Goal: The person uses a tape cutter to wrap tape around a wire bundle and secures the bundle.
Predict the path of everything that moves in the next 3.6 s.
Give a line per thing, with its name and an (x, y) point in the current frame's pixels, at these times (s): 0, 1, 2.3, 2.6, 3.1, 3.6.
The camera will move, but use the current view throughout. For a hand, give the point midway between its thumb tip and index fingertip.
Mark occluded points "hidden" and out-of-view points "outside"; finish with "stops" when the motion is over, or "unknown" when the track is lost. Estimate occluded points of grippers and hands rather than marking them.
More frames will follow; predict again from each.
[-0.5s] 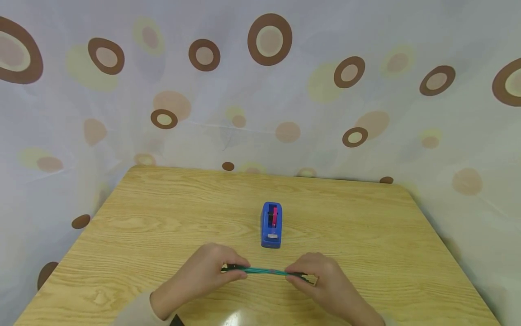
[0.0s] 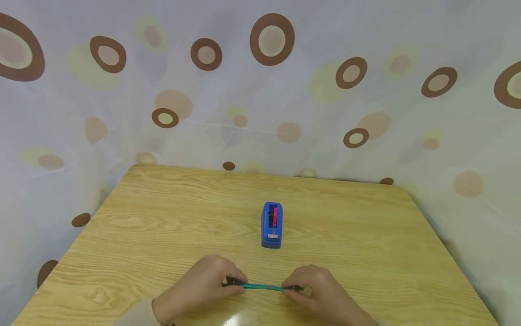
green wire bundle: (264, 287) (261, 303) stops
left hand: (253, 283) (251, 300) (250, 299) (253, 298) (258, 290) (261, 272)
right hand: (286, 286) (283, 301) (286, 300) (286, 302) (288, 296) (291, 282)

